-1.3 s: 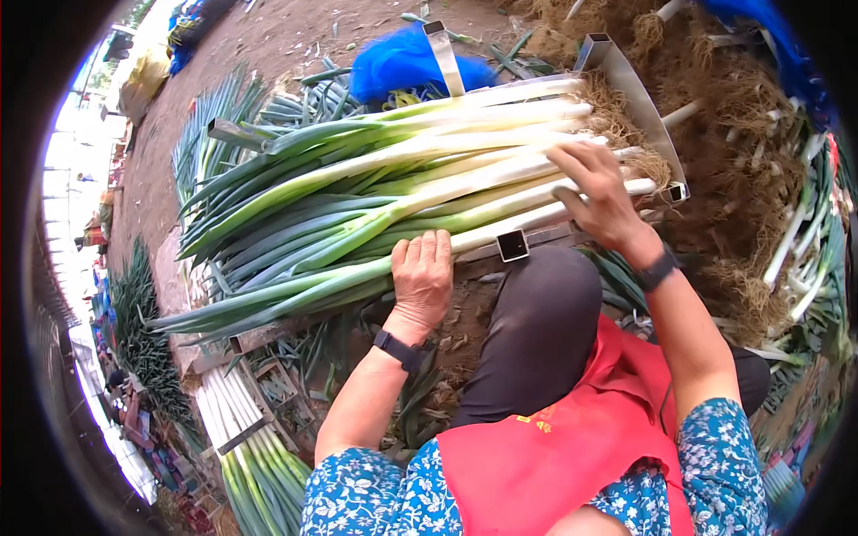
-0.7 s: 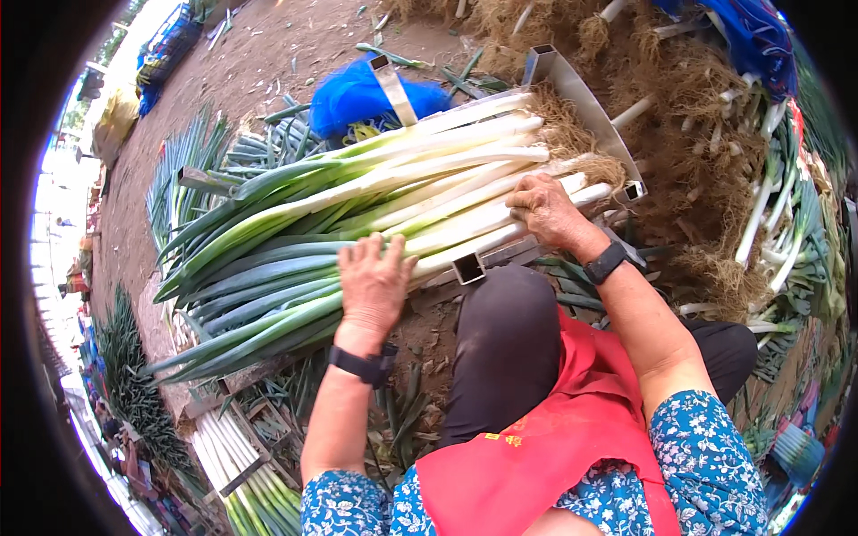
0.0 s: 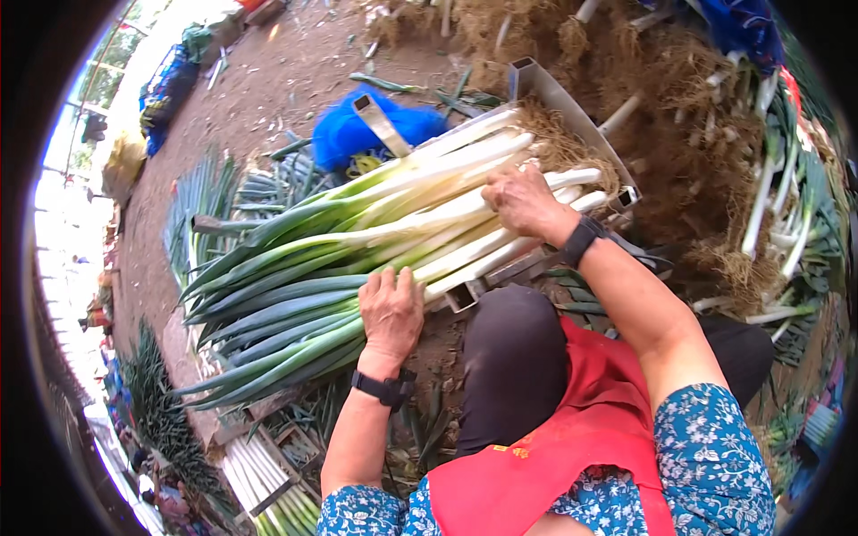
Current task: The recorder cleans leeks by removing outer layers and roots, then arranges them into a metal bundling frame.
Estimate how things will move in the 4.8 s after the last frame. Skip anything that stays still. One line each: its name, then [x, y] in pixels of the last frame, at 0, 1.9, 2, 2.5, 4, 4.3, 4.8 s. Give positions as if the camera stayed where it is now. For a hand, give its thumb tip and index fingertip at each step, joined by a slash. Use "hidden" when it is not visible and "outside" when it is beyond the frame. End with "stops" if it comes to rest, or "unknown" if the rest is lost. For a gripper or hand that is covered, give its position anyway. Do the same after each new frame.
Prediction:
long leek with a curved root end: [416, 224] [370, 256] [353, 269] [380, 324] [668, 507] [642, 463] [636, 473]
strip of leek skin: hidden hidden hidden hidden [595, 396] [689, 399] [775, 307]
left hand: [416, 287]/[407, 269] [351, 281]/[343, 263] [335, 285]/[329, 270] [343, 340]/[340, 314] [583, 432]/[595, 364] [568, 426]/[583, 367] [566, 453]/[574, 396]
right hand: [502, 207]/[498, 208] [458, 229]/[457, 202] [447, 227]/[462, 212] [487, 158]/[489, 154] [661, 338]/[632, 342] [726, 349]/[690, 358] [774, 305]/[786, 299]

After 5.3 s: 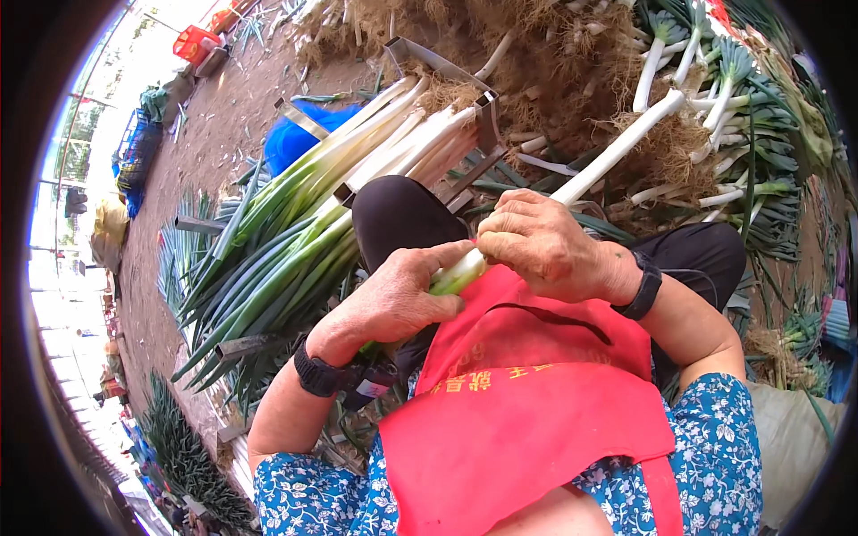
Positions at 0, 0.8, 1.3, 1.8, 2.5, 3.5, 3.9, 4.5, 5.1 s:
long leek with a curved root end: [480, 257] [450, 247] [448, 257] [427, 250] [462, 242] [476, 142] [451, 189] [461, 172] [444, 101]
thin strip of leek skin: hidden hidden hidden hidden hidden hidden hidden [582, 131] [759, 157]
left hand: [460, 308]/[476, 254] [408, 301]/[425, 247] [402, 285]/[437, 235] [387, 276]/[415, 184] [417, 288]/[435, 201] [355, 231]/[378, 167] [383, 254]/[407, 191] [378, 238]/[406, 174] [273, 227]/[296, 165]
right hand: [493, 257]/[476, 242] [614, 143]/[606, 139] [507, 242]/[509, 231] [471, 250]/[452, 205] [494, 218]/[494, 213] [596, 127]/[578, 143] [560, 124]/[538, 137] [590, 113]/[575, 132] [747, 150]/[744, 154]

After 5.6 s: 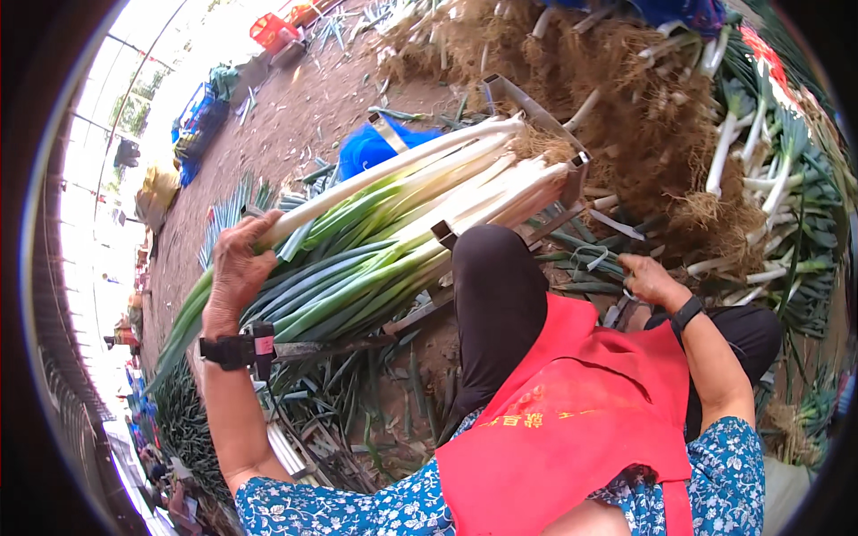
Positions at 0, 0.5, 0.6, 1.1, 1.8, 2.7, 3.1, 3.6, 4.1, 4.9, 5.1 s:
long leek with a curved root end: [322, 204] [388, 210] [426, 181] [426, 181] [426, 181] [426, 181] [426, 181] hidden hidden hidden hidden
straight white leek: [725, 138] [725, 138] [725, 138] [725, 138] [743, 128] [352, 180] [385, 183] [401, 184] hidden hidden hidden
thick leek with roots: hidden hidden hidden [759, 126] [759, 126] hidden hidden hidden [749, 105] [665, 75] [490, 94]
left hand: [271, 252]/[283, 214] [382, 238]/[382, 219] [359, 222]/[354, 201] [278, 237]/[270, 230] [554, 162]/[556, 155] [303, 174]/[304, 146] [382, 215]/[369, 198] [353, 224]/[353, 220] [352, 212]/[348, 211] [460, 156]/[464, 132] [371, 169]/[359, 116]
right hand: [630, 282]/[621, 268] [572, 239]/[564, 230] [525, 201]/[521, 187] [557, 239]/[565, 235] [719, 150]/[713, 157] [509, 220]/[502, 182] [465, 147]/[454, 145] [451, 164]/[446, 161] [719, 137]/[741, 135] [584, 166]/[582, 162] [477, 256]/[476, 243]

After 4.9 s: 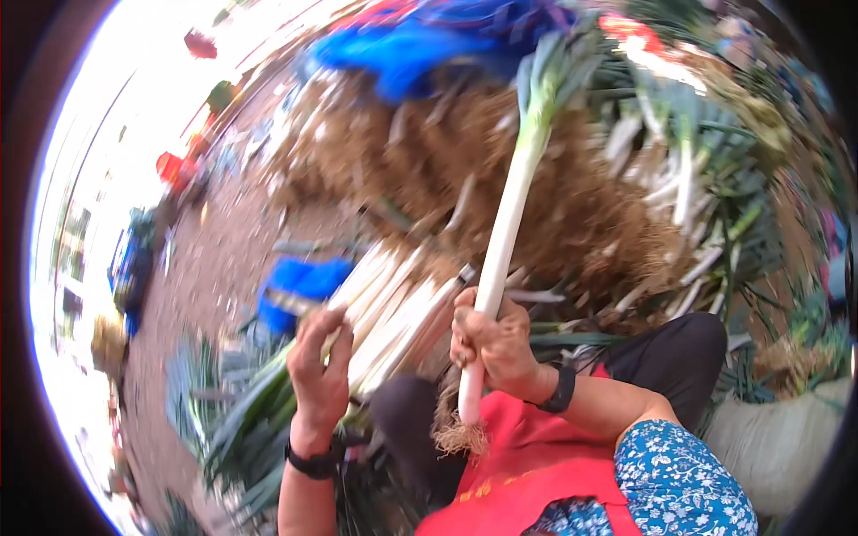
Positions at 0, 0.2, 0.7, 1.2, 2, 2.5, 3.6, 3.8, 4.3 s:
thick leek with roots: [523, 167] [341, 285] [296, 377] [326, 329] hidden hidden hidden hidden hidden
pair of leeks: hidden hidden hidden hidden [618, 132] [643, 133] [215, 463] [219, 433] [301, 345]
left hand: [344, 334]/[339, 311] [271, 384]/[238, 356] [279, 407]/[276, 395] [324, 378]/[325, 353] [350, 341]/[344, 325] [429, 347]/[426, 334] [230, 501]/[203, 423] [207, 455]/[213, 402] [306, 387]/[291, 368]
right hand: [460, 308]/[458, 301] [389, 426]/[385, 414] [350, 331]/[339, 320] [384, 298]/[378, 295] [649, 145]/[654, 136] [617, 152]/[625, 158] [369, 525]/[314, 496] [364, 439]/[317, 425] [377, 297]/[370, 285]

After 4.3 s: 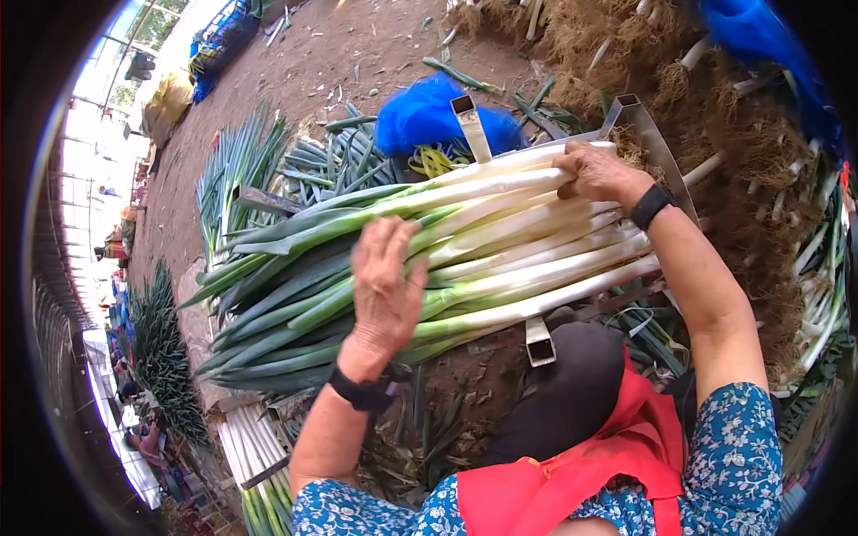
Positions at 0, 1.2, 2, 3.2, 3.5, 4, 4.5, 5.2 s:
pair of leeks: [436, 192] [475, 184] hidden hidden hidden hidden hidden hidden
slender leek with long roots: hidden hidden hidden [822, 297] [796, 327] [724, 300] [432, 306] [425, 172]
left hand: [424, 256]/[419, 222] [426, 227]/[438, 194] [708, 336]/[720, 321] [708, 356]/[720, 339] [730, 301]/[727, 288] [570, 450]/[595, 375] [363, 317]/[352, 304] [391, 197]/[384, 175]
right hand: [568, 195]/[564, 175] [565, 185]/[566, 186] [786, 260]/[792, 254] [808, 295]/[807, 291] [769, 326]/[757, 320] [534, 508]/[532, 469] [604, 298]/[615, 267] [550, 153]/[559, 142]

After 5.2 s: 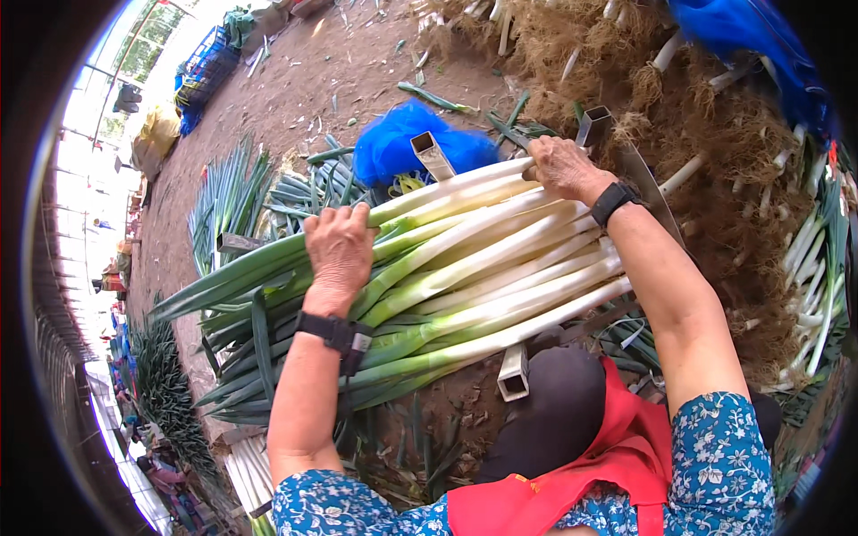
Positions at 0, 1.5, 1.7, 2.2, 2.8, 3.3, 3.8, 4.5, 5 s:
slender leek with long roots: [402, 205] [449, 202] [427, 203] hidden hidden hidden hidden hidden hidden
large leek with fanned leaves: [824, 322] [824, 322] [824, 322] [826, 313] [803, 225] [800, 235] stops
small bunch of leeks: hidden hidden hidden hidden hidden hidden [815, 314] [813, 286] [817, 309]
left hand: [371, 232]/[362, 212] [400, 224]/[404, 211] [394, 217]/[396, 208] [635, 324]/[640, 304] [688, 380]/[693, 357] [683, 383]/[697, 360] [681, 377]/[694, 354] [678, 379]/[692, 355] [698, 363]/[709, 341]
right hand: [526, 175]/[535, 163] [517, 179]/[513, 175] [532, 209]/[535, 196] [805, 341]/[818, 331] [781, 247]/[775, 255] [799, 357]/[796, 366] [796, 331]/[807, 336] [789, 290]/[803, 294] [802, 323]/[800, 314]

